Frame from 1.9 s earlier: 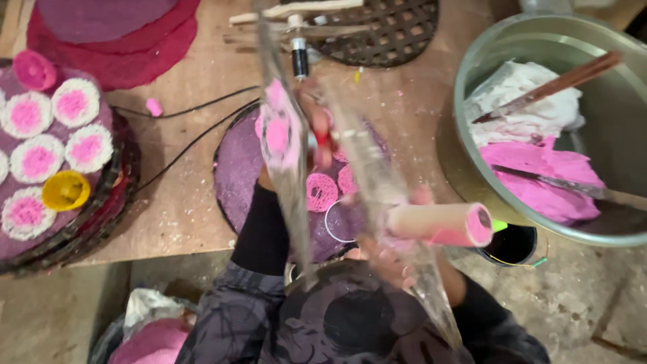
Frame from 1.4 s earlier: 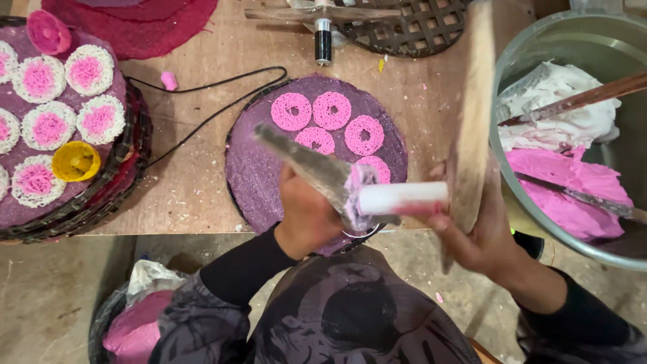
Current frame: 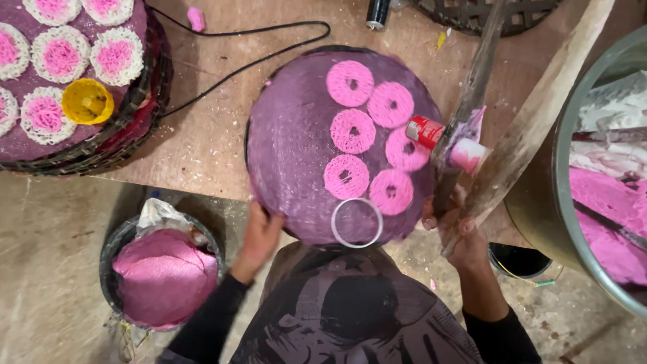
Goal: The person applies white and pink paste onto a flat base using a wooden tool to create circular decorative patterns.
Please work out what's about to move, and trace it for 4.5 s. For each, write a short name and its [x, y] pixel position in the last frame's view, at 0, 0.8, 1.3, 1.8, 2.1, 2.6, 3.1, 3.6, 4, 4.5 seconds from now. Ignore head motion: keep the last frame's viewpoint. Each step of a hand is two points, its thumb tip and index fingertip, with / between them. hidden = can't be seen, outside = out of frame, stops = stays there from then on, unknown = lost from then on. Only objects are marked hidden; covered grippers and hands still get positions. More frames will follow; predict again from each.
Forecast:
wooden press handle with red metal barrel: [453, 140] [327, 172] [294, 193] [293, 194] [310, 188] [284, 194] [318, 177] [262, 186] [247, 185] [270, 129]
wooden plunger with white piston: [511, 162] [369, 160] [336, 179] [336, 185] [347, 178] [318, 186] [360, 166] [284, 152] [249, 147] [280, 168]
white plastic ring mold: [357, 222] [357, 222] [357, 222] [357, 222] [357, 222] [357, 222] [336, 209] [315, 196] hidden hidden
round woven tray with purple liner and pink rings: [344, 147] [349, 127] stops
left hand: [282, 211]/[272, 189] [184, 105]/[243, 57] [181, 126]/[216, 150] [201, 131]/[220, 159] [224, 124]/[236, 152] [193, 132]/[209, 160] [331, 207]/[339, 158] [307, 174]/[299, 146] [280, 165]/[268, 146] [300, 184]/[293, 163]
right hand: [467, 220]/[439, 180] [421, 222]/[394, 204] [384, 189]/[394, 205] [382, 197]/[406, 217] [391, 192]/[427, 204] [361, 200]/[395, 216] [404, 200]/[419, 211] [330, 218]/[312, 182] [296, 180]/[275, 144] [382, 106]/[387, 67]

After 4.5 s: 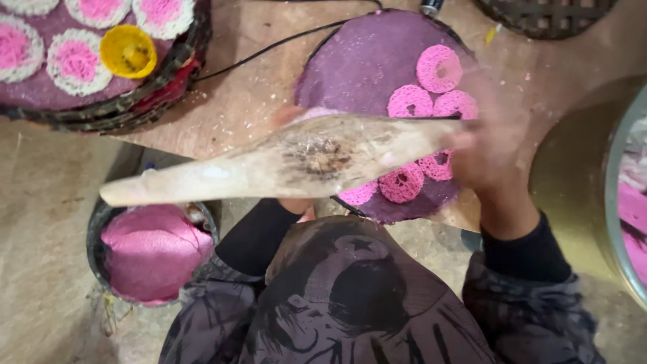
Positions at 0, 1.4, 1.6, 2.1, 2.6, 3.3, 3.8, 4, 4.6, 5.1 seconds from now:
wooden press handle with red metal barrel: [318, 115] [430, 181] [372, 164] [374, 132] [429, 107] [321, 171] [302, 162] [298, 162] [460, 202] [555, 163]
wooden plunger with white piston: [323, 157] outside [517, 135] [478, 182] [474, 243] [401, 92] [398, 93] [388, 102] [488, 100] [559, 70]
long metal spatula knife: hidden outside outside outside outside outside outside outside outside [623, 216]
left hand: [342, 176]/[339, 153] [463, 208]/[466, 178] [429, 145]/[421, 131] [416, 131]/[423, 115] [426, 139]/[432, 120] [300, 98]/[303, 62] [296, 109]/[333, 84] [313, 93]/[340, 83] [487, 168]/[486, 131] [604, 142]/[587, 117]
right hand: [474, 105]/[482, 64] outside [623, 162]/[599, 160] [490, 205]/[491, 177] [556, 192]/[572, 195] outside outside outside outside [638, 240]/outside

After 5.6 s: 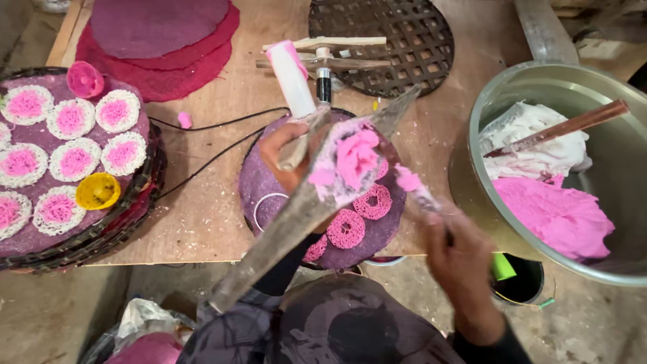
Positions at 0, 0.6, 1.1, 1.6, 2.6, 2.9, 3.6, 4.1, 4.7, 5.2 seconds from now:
wooden press handle with red metal barrel: [344, 170] [234, 140] [268, 144] [291, 209] [398, 183] [409, 186] [302, 234] [297, 240] [312, 238] [288, 240]
wooden plunger with white piston: [305, 123] [336, 147] [381, 220] [381, 183] [447, 186] [460, 186] [331, 214] [328, 229] [343, 223] [318, 231]
round woven tray with purple liner and pink rings: [321, 190] [321, 190] [321, 190] [321, 190] [320, 183] [326, 187] [348, 193] stops
long metal spatula knife: [427, 200] [500, 211] [550, 218] stops
left hand: [322, 121]/[293, 122] [250, 127]/[230, 115] [292, 141]/[284, 123] [317, 220]/[306, 195] [248, 153]/[234, 152] [248, 169]/[240, 173] [192, 181]/[253, 165] [214, 187]/[237, 209] [246, 188]/[256, 207] [216, 190]/[228, 208]

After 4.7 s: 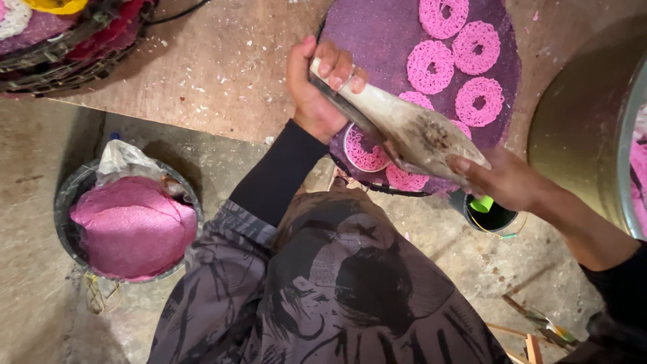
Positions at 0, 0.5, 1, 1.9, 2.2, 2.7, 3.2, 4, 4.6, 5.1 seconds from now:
wooden press handle with red metal barrel: [372, 136] [341, 130] [380, 134] [290, 89] [282, 88] [300, 97] [470, 101] [431, 122] [404, 104] [406, 158]
wooden plunger with white piston: [420, 131] [384, 131] [435, 136] [320, 50] [305, 46] [313, 57] [536, 89] outside [578, 50] [492, 42]
white plastic ring mold: [367, 148] [367, 148] [367, 148] [375, 132] [377, 114] [380, 83] stops
left hand: [307, 37]/[315, 72] [263, 24]/[276, 61] [333, 116]/[401, 72] [351, 89]/[339, 61] [340, 82]/[327, 56] [350, 83]/[343, 54] [447, 109]/[466, 80] [452, 152]/[470, 108] [499, 99]/[486, 39] [446, 105]/[425, 75]
right hand: [455, 161]/[466, 185] [416, 156]/[437, 185] [469, 170]/[478, 192] [375, 159]/[378, 93] [366, 105]/[364, 67] [509, 53]/[527, 8] outside outside outside/[632, 59] outside

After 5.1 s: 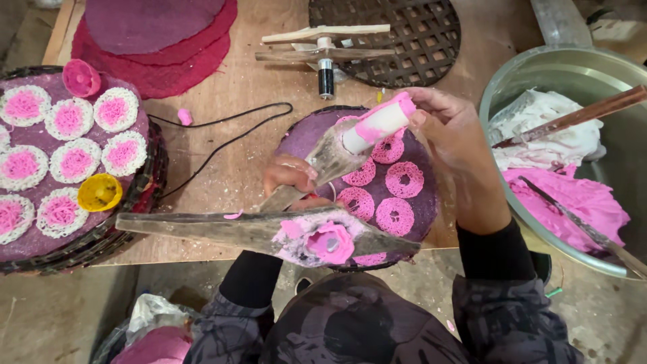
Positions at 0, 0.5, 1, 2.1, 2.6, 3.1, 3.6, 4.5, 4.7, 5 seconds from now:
wooden press handle with red metal barrel: [318, 239] [319, 236] [312, 214] [233, 191] [277, 161] [287, 164] [298, 171] [246, 211] [250, 214] [281, 211]
wooden plunger with white piston: [339, 154] [340, 153] [333, 148] [215, 132] [245, 128] [255, 129] [267, 130] [260, 127] [267, 128] [296, 129]
long metal spatula knife: [591, 233] [591, 233] [591, 233] [591, 233] [591, 233] [591, 233] [591, 233] [584, 234] [601, 228] [575, 218]
left hand: [334, 196]/[305, 183] [332, 196]/[300, 178] [321, 182]/[294, 168] [213, 163]/[189, 169] [286, 151]/[240, 145] [300, 155]/[253, 146] [310, 159]/[263, 150] [218, 178]/[228, 176] [221, 170]/[231, 164] [259, 169]/[259, 158]
right hand: [412, 113]/[401, 96] [404, 86]/[396, 89] [394, 95]/[374, 94] [323, 121]/[326, 118] [304, 162]/[295, 145] [305, 164]/[295, 140] [314, 177]/[309, 162] [578, 245]/[587, 237] [596, 235]/[591, 223] [558, 220]/[540, 207]

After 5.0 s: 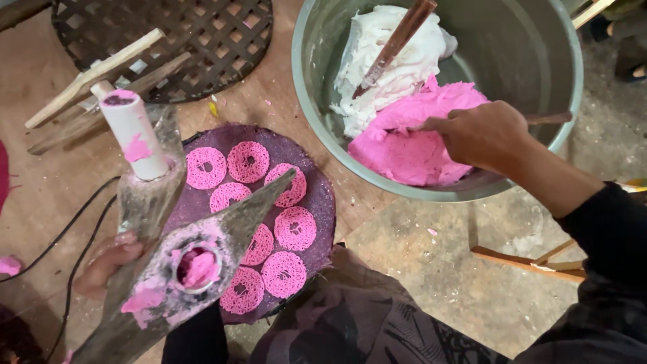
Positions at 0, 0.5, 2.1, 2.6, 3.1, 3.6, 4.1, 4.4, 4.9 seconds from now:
wooden press handle with red metal barrel: [192, 268] [240, 226] [43, 263] [87, 240] [198, 256] [203, 240] [196, 254] [196, 254] [203, 258]
wooden plunger with white piston: [152, 177] [190, 156] [200, 188] [303, 218] [257, 210] [218, 203] [238, 183] [205, 218] [215, 226]
long metal spatula knife: [455, 124] [468, 147] [435, 119] [433, 122] [433, 122] [433, 122] hidden hidden hidden
left hand: [135, 247]/[129, 233] [221, 199]/[189, 199] [96, 216]/[63, 197] [125, 228]/[104, 210] [224, 248]/[187, 238] [229, 237]/[190, 220] outside/[40, 249] [27, 294]/[73, 278] [58, 286]/[97, 281]
right hand: [445, 129]/[427, 122] [459, 152]/[442, 142] [437, 131]/[433, 100] [301, 168]/[249, 209] [251, 239]/[228, 170] [264, 221]/[246, 227] [273, 177]/[290, 205] [256, 195]/[276, 199] [256, 202]/[286, 206]

